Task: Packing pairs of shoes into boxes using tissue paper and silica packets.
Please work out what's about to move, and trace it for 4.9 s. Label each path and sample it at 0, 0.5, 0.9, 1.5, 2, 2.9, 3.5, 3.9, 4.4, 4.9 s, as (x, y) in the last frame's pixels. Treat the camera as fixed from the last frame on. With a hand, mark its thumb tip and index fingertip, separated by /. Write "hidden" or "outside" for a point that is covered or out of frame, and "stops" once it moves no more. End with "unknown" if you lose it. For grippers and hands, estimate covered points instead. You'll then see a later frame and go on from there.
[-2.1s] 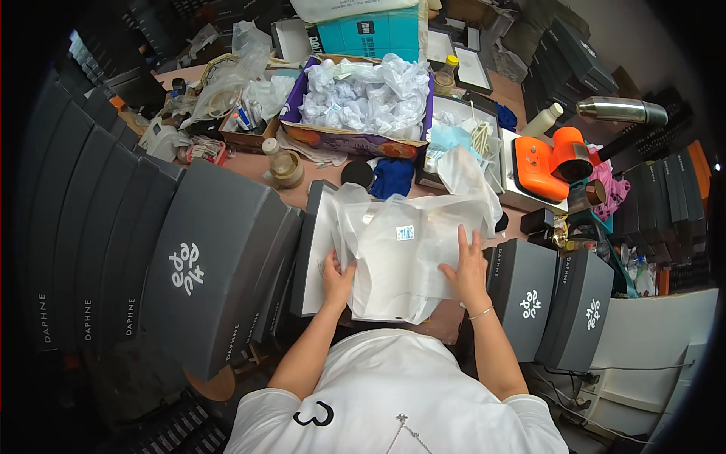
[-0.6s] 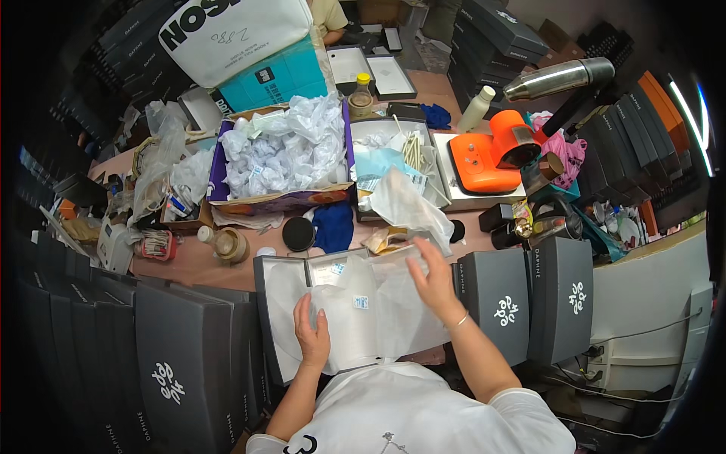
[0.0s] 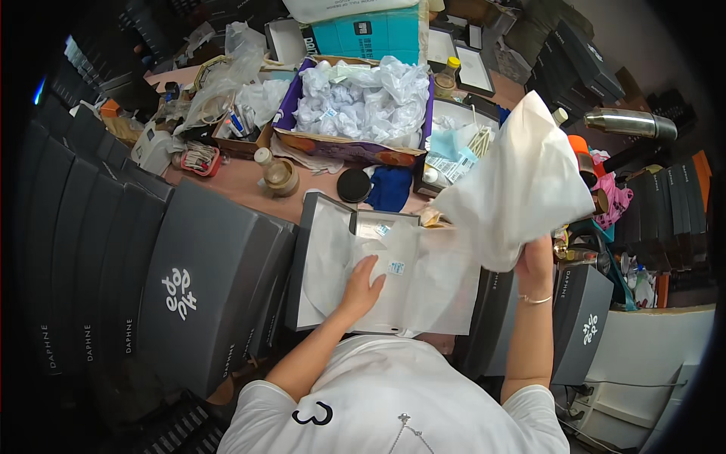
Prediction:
translucent tissue paper sheet: (397, 276) (409, 268) (400, 269) (403, 272) (404, 261) (405, 262) (434, 278) (434, 278) (434, 278) (418, 263)
shoe wrapped in white bag: (516, 187) (375, 264) (374, 262) (370, 258) hidden hidden hidden hidden hidden hidden
shoe wrapped in white bag: hidden hidden hidden (463, 263) (441, 273) (451, 293) (479, 301) (335, 300) (371, 276) (383, 274)
left hand: (382, 276)/(376, 257) (338, 326)/(339, 330) (359, 321)/(359, 308) (377, 302)/(376, 284) (414, 303)/(417, 282) (422, 299)/(426, 292) (406, 272)/(412, 264) (365, 309)/(380, 294) (344, 270)/(328, 237) (358, 287)/(346, 263)
right hand: (518, 214)/(503, 200) (376, 300)/(378, 286) (367, 295)/(371, 282) (447, 291)/(444, 279) (431, 310)/(435, 291) (461, 316)/(464, 313) (499, 270)/(497, 254) (352, 392)/(344, 396) (387, 320)/(392, 283) (438, 310)/(441, 294)

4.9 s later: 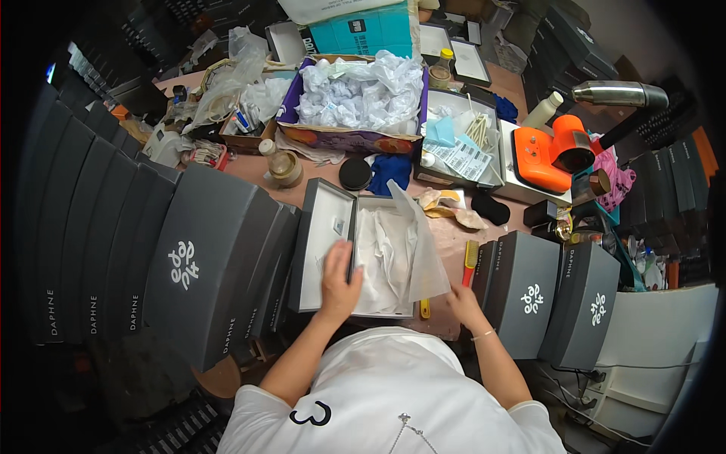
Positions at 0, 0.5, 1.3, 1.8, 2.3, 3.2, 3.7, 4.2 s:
grey shoebox base: (383, 257) (383, 257) (381, 261) (436, 218) (483, 135) (472, 133) stops
grey shoebox lid with white logo: (322, 244) (346, 250) (382, 256) (437, 212) (493, 114) (476, 121) stops
translucent tissue paper sheet: (417, 244) (388, 237) hidden hidden hidden hidden hidden hidden
grey shoebox base: (261, 276) (261, 276) (261, 276) (261, 276) (261, 276) (249, 262) (349, 282) (392, 279)
grey shoebox lid with white logo: (193, 264) (193, 264) (193, 264) (193, 264) (193, 264) (195, 259) (354, 276) (391, 273)
left hand: (359, 269)/(347, 246) (331, 292)/(313, 269) (357, 261)/(349, 258) (381, 236)/(382, 217) (376, 287)/(365, 270) (146, 307)/(137, 300) (324, 331)/(298, 304) (364, 281)/(365, 284)
right hand: (441, 293)/(444, 278) (338, 259)/(357, 232) (403, 259)/(407, 263) (468, 240)/(464, 221) (521, 124)/(505, 126) (369, 275)/(360, 260) (376, 304)/(371, 284) (424, 281)/(419, 278)

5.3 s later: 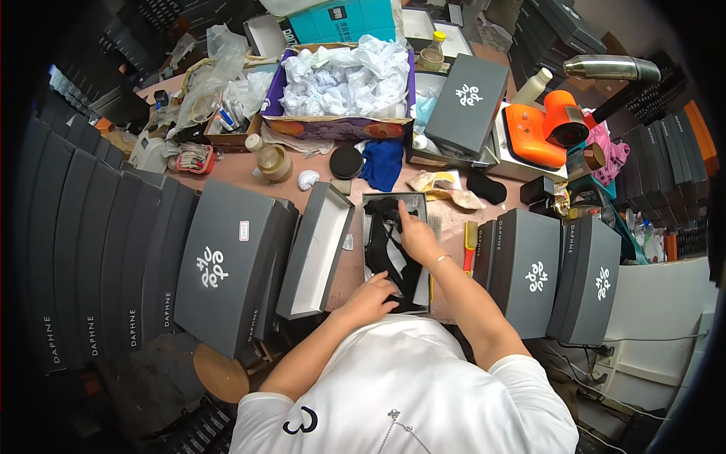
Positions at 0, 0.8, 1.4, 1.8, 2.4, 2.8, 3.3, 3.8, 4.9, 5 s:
black pointed high-heeled shoe: (399, 250) (388, 282) (328, 274) (352, 275) (364, 259) (343, 263) (340, 269) (334, 262) (380, 276) (381, 279)
yellow-handled shoe brush: (434, 244) (434, 244) (434, 244) (436, 247) (483, 165) (365, 234) (389, 191) (405, 198) (422, 205) (413, 216)
black jewelled ankle strap: hidden hidden (343, 302) (363, 309) hidden hidden hidden (347, 313) hidden hidden
left hand: (395, 304)/(395, 291) (356, 251)/(389, 260) (324, 271)/(346, 270) (341, 273)/(371, 270) (368, 279)/(360, 260) (344, 275)/(338, 257) (346, 277)/(351, 281) (329, 262)/(350, 270) (379, 309)/(385, 267) (383, 314)/(388, 275)
right hand: (407, 231)/(404, 202) (374, 318)/(379, 302) (461, 222)/(468, 208) (428, 265)/(438, 262) (465, 209)/(453, 184) (417, 211)/(402, 190) (410, 211)/(403, 186) (421, 221)/(412, 193) (387, 253)/(397, 233) (387, 265)/(395, 251)

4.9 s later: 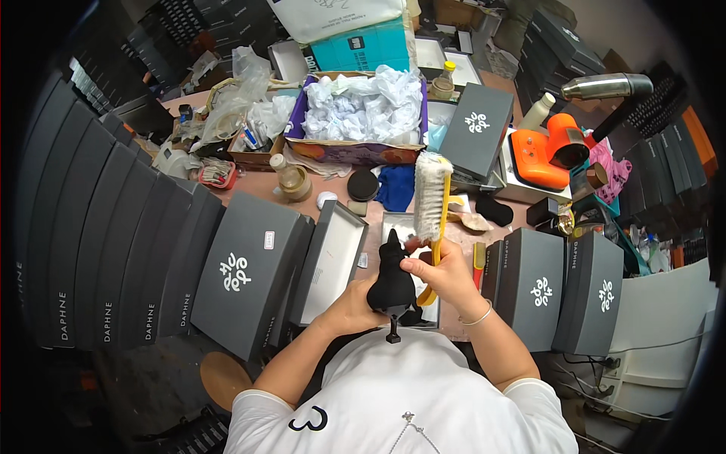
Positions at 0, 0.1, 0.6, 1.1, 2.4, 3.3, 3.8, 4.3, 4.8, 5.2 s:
black pointed high-heeled shoe: (392, 286) (394, 289) (370, 285) (390, 263) (366, 274) (368, 273) (367, 273) (367, 274) (361, 271) (361, 271)
yellow-handled shoe brush: (432, 221) (423, 231) (444, 232) (401, 284) (447, 262) stops
black jewelled ankle strap: hidden hidden hidden hidden hidden (341, 303) (345, 308) (349, 304) (360, 312) (389, 318)
left hand: (390, 318)/(398, 279) (394, 323)/(400, 287) (382, 313)/(391, 277) (381, 297)/(393, 283) (386, 320)/(384, 302) (353, 312)/(360, 314) (357, 324)/(354, 324) (365, 319)/(363, 305) (354, 313)/(361, 311) (373, 313)/(379, 314)
right hand: (400, 262)/(409, 246) (400, 273)/(407, 262) (452, 242)/(450, 221) (454, 266)/(439, 243) (386, 322)/(389, 281) (382, 313)/(389, 290) (378, 315)/(385, 288) (376, 315)/(382, 286) (361, 328)/(360, 317) (406, 330)/(404, 317)

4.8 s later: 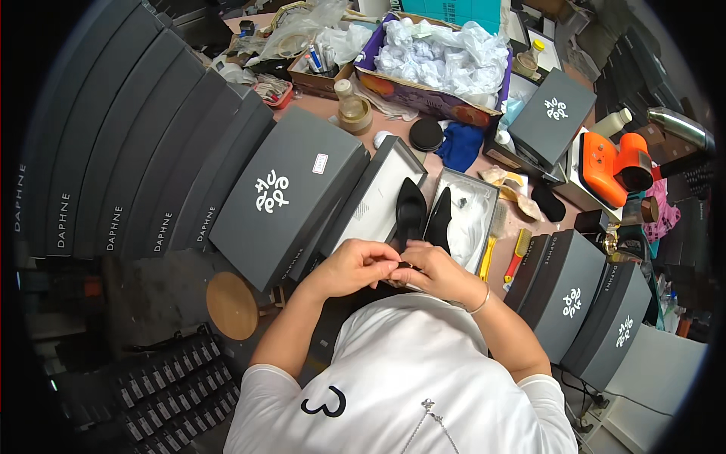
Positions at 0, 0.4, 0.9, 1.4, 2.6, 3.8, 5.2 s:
black pointed high-heeled shoe: (439, 225) (439, 225) (439, 225) (439, 225) (439, 225) (438, 241) (521, 219)
black jewelled ankle strap: (399, 266) (428, 280) (430, 284) (410, 262) (421, 264) (376, 253) hidden
left hand: (393, 265)/(400, 265) (411, 271)/(417, 273) (369, 266)/(374, 259) (399, 269)/(398, 260) (378, 241)/(383, 241) (388, 227)/(397, 230) (397, 222)/(387, 196)
right hand: (395, 283)/(397, 271) (441, 299)/(441, 283) (437, 287)/(434, 288) (419, 262)/(421, 259) (428, 269)/(423, 245) (440, 285)/(450, 266) (520, 269)/(521, 256)

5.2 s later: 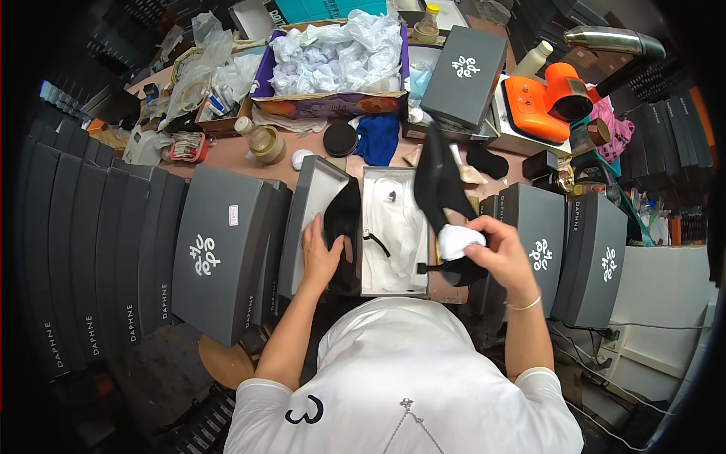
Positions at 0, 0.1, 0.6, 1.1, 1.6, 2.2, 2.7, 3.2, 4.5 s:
grey shoebox base: (395, 230) (395, 230) (395, 230) (395, 230) (395, 230) (395, 230) (393, 224) (484, 150) (385, 234)
black pointed high-heeled shoe: (445, 199) (470, 190) (462, 194) (471, 221) stops
white paper stuffing ball: (458, 241) (468, 235) (446, 202) (442, 223) (436, 246) stops
white shoe dust bag: (394, 202) (394, 202) (369, 168) (366, 144) stops
white foam wrapping sheet: (397, 250) (397, 250) (397, 250) (408, 221) (298, 192) (291, 201) (301, 188) (305, 196) (369, 213)
white shoe dust bag: hidden hidden hidden hidden (388, 222) (466, 148) (479, 163) stops
black jewelled ankle strap: (377, 243) (377, 243) (377, 243) (381, 248) (385, 252) (474, 175) (452, 158) stops
left hand: (336, 235)/(318, 214) (367, 250)/(360, 220) (358, 176)/(355, 164) (409, 255)/(388, 220) (292, 230)/(278, 215) (291, 242)/(279, 226) (287, 228)/(271, 211) (258, 231)/(275, 203) (302, 213)/(314, 211)
right hand: (464, 247)/(462, 233) (473, 241)/(471, 228) (442, 208)/(447, 187) (391, 221)/(385, 213) (390, 274)/(380, 251) (479, 189)/(476, 165) (400, 292)/(402, 289) (548, 214)/(533, 188) (387, 299)/(389, 299)

